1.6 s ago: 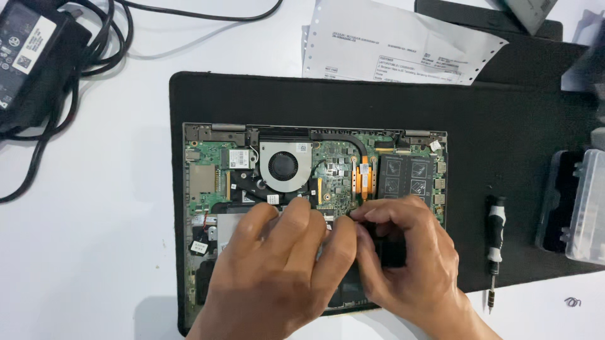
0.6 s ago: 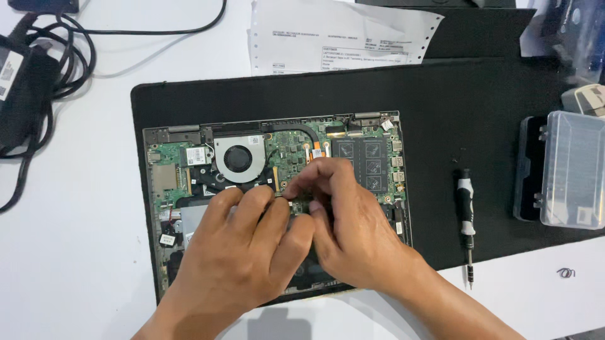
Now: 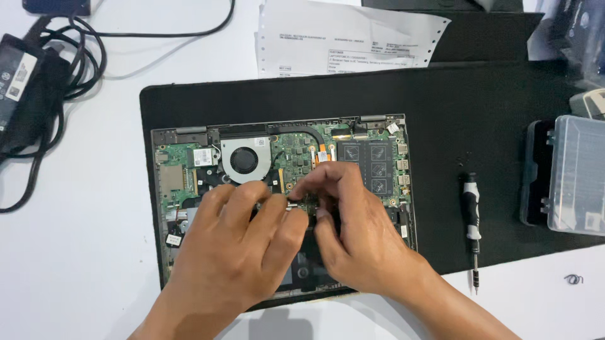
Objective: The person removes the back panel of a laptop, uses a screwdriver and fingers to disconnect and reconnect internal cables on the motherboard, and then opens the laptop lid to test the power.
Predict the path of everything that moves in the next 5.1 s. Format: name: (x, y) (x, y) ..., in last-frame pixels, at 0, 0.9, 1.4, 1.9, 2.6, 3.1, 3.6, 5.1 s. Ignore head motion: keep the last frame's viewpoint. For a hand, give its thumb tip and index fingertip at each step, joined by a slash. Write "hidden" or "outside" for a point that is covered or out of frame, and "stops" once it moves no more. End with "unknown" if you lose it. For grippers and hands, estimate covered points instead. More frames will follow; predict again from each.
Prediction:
left hand: (285, 214)/(291, 218) (288, 214)/(293, 222) (281, 203)/(283, 208) (290, 210)/(292, 211) (258, 222)/(250, 202) (256, 224)/(248, 210) (249, 197)/(265, 200) (271, 208)/(282, 193)
right hand: (325, 212)/(312, 183) (326, 216)/(308, 186) (298, 217)/(315, 183) (302, 217)/(303, 187) (288, 216)/(292, 202) (289, 215)/(291, 205) (292, 215)/(296, 198) (291, 208)/(298, 207)

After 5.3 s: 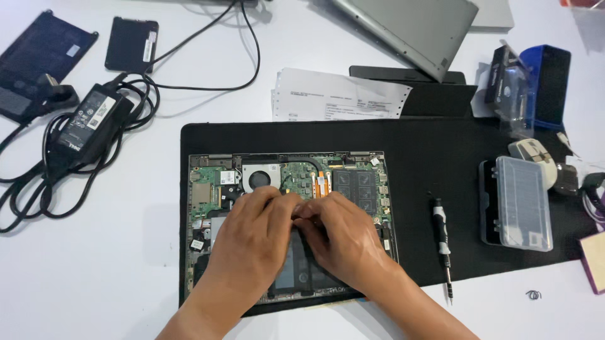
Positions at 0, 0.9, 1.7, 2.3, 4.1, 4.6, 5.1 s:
opened Dell laptop with exposed motherboard: (291, 227) (291, 227) (291, 227) (291, 229) (283, 249) stops
black Dell power adapter: (90, 119) (90, 119) (90, 119) (90, 119) (94, 116) (74, 107) (107, 142)
black AC power cord: (43, 187) (43, 187) (43, 187) (43, 187) (43, 187) (101, 177) (49, 238)
left hand: (282, 218)/(296, 204) (320, 275)/(305, 232) (294, 283)/(280, 238) (212, 275)/(190, 268) (109, 160)/(49, 117) (58, 127)/(63, 130) (118, 170)/(68, 159)
right hand: (303, 220)/(304, 217) (348, 238)/(345, 192) (399, 273)/(421, 220) (385, 281)/(415, 241) unknown

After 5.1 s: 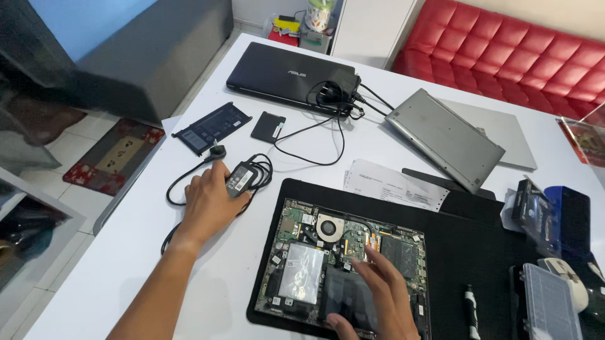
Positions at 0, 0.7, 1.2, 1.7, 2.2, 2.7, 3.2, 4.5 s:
black Dell power adapter: (238, 179) (205, 170) (151, 153) (178, 146) (201, 150) (163, 152) (171, 163) (152, 133)
black AC power cord: (174, 231) (203, 225) (185, 210) (199, 225) (222, 240) (237, 231) (243, 252) (248, 240)
left hand: (248, 195)/(227, 181) (209, 171)/(205, 166) (143, 142)/(162, 141) (186, 144)/(173, 145) (227, 151)/(188, 148) (163, 135)/(172, 130) (154, 145)/(202, 131) (113, 89)/(155, 100)
right hand: (330, 313)/(352, 259) (332, 304)/(353, 252) (326, 305)/(346, 252) (303, 307)/(321, 254) (259, 293)/(259, 245) (233, 232)/(233, 204) (216, 221)/(232, 236) (245, 224)/(251, 218)

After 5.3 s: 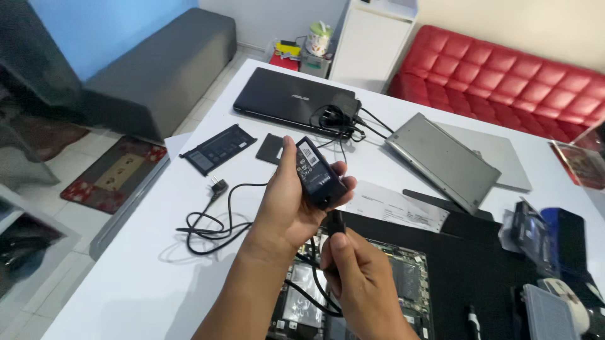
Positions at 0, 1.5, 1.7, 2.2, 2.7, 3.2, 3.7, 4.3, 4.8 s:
black Dell power adapter: (319, 173) (323, 177) (270, 179) (233, 201) (215, 235) (205, 226) (223, 235) stops
black AC power cord: (317, 279) (320, 281) (281, 274) (206, 269) (201, 319) (202, 314) (198, 298) (193, 282) (193, 282)
white printed paper sheets: (399, 205) (399, 205) (399, 205) (399, 205) (399, 205) (399, 205) (399, 205) (399, 205) (394, 216)
large black desk mat: (446, 288) (446, 288) (446, 288) (446, 288) (446, 288) (446, 288) (456, 310) (468, 305) (462, 306)
left hand: (287, 137)/(332, 161) (362, 169)/(341, 160) (306, 175)/(286, 154) (251, 206)/(229, 187) (236, 246)/(200, 202) (227, 232)/(207, 201) (249, 232)/(227, 189) (363, 242)/(369, 236) (360, 256)/(376, 252)
right hand: (338, 233)/(324, 267) (368, 237)/(316, 235) (372, 205)/(368, 186) (373, 216)/(371, 211) (320, 232)/(327, 228) (255, 288)/(262, 247) (407, 230)/(392, 219) (407, 249)/(409, 248) (387, 241)/(393, 230)

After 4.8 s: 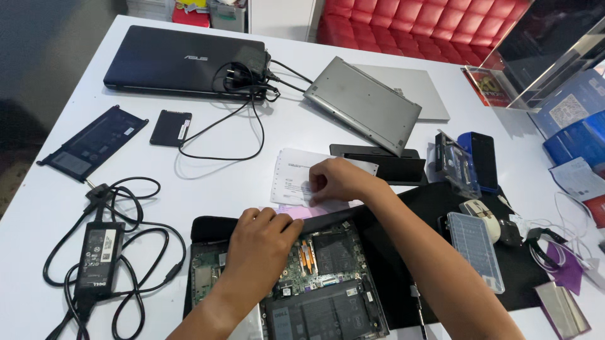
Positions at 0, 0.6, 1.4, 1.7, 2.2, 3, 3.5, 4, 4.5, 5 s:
opened Dell laptop with exposed motherboard: (284, 288) (284, 288) (284, 288) (284, 288) (284, 288) (284, 288) (284, 288) (269, 320) (257, 302) (258, 289)
white printed paper sheets: (317, 178) (308, 192) (309, 193) (309, 194) (298, 198) (313, 187) (321, 181) stops
left hand: (280, 233)/(296, 224) (272, 225)/(294, 221) (280, 228)/(301, 220) (284, 229)/(302, 223) (281, 228)/(299, 222) (271, 189)/(263, 166) outside/(178, 339) (186, 333)/(193, 339) outside/(187, 306) outside/(184, 300)
right hand: (313, 205)/(318, 192) (317, 203)/(324, 194) (321, 219)/(322, 212) (349, 213)/(346, 200) (343, 213)/(336, 212) (320, 209)/(322, 193) outside/(258, 303) outside/(302, 338) outside/(282, 323) (298, 329)/(278, 279)

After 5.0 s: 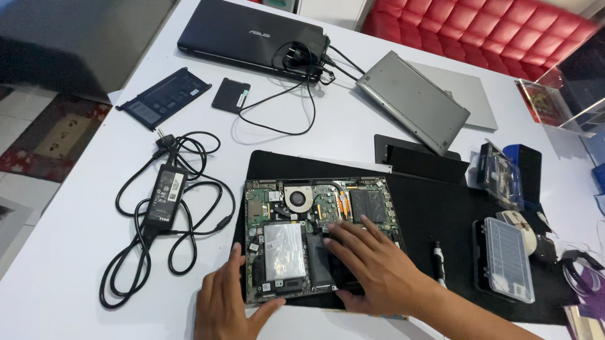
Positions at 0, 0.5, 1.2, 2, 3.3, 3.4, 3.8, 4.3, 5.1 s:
opened Dell laptop with exposed motherboard: (323, 238) (322, 235) (323, 227) (323, 223) (321, 218) (320, 216) (319, 214) (321, 212) (325, 202)
left hand: (283, 300)/(236, 247) (291, 297)/(264, 252) (291, 286)/(271, 229) (295, 279)/(267, 234) (358, 267)/(373, 252) (349, 272)/(375, 249) (340, 269)/(375, 247) (362, 264)/(378, 253) (360, 256)/(397, 242)
right hand: (335, 292)/(325, 242) (333, 289)/(332, 253) (354, 288)/(371, 241) (373, 279)/(407, 239) (374, 280)/(404, 260) (374, 279)/(404, 257) (376, 278)/(405, 263) (382, 275)/(406, 267) (384, 264)/(403, 258)

